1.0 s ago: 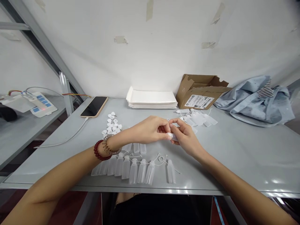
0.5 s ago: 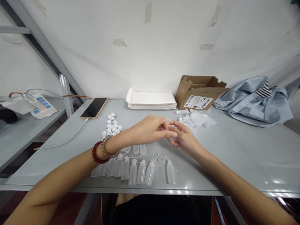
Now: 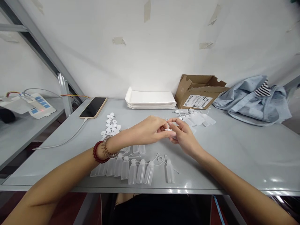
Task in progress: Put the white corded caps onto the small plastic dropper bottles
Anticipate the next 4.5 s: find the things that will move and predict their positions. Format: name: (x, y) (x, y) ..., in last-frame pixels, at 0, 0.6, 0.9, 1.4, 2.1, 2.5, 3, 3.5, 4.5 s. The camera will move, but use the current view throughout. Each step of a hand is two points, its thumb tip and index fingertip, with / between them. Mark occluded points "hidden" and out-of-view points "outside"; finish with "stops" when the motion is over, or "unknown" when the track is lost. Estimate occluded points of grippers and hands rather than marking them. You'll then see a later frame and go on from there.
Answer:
small translucent dropper bottle: (173, 136) (174, 137) (173, 137) (174, 138) (193, 114) hidden hidden hidden hidden
white bottle cap: (168, 130) (170, 134) (169, 134) (170, 135) (186, 111) hidden hidden hidden hidden
left hand: (175, 134)/(165, 138) (167, 136)/(167, 138) (175, 142)/(170, 139) (171, 136)/(166, 141) (127, 117)/(125, 119) (111, 117)/(115, 115) (113, 112)/(115, 112) (121, 113)/(123, 114) (122, 114)/(124, 114)
right hand: (167, 122)/(168, 125) (164, 127)/(166, 131) (164, 127)/(166, 131) (165, 124)/(167, 132) (187, 113)/(187, 112) (183, 119)/(183, 116) (171, 158)/(167, 148) (168, 190)/(163, 156) (164, 157)/(159, 158)

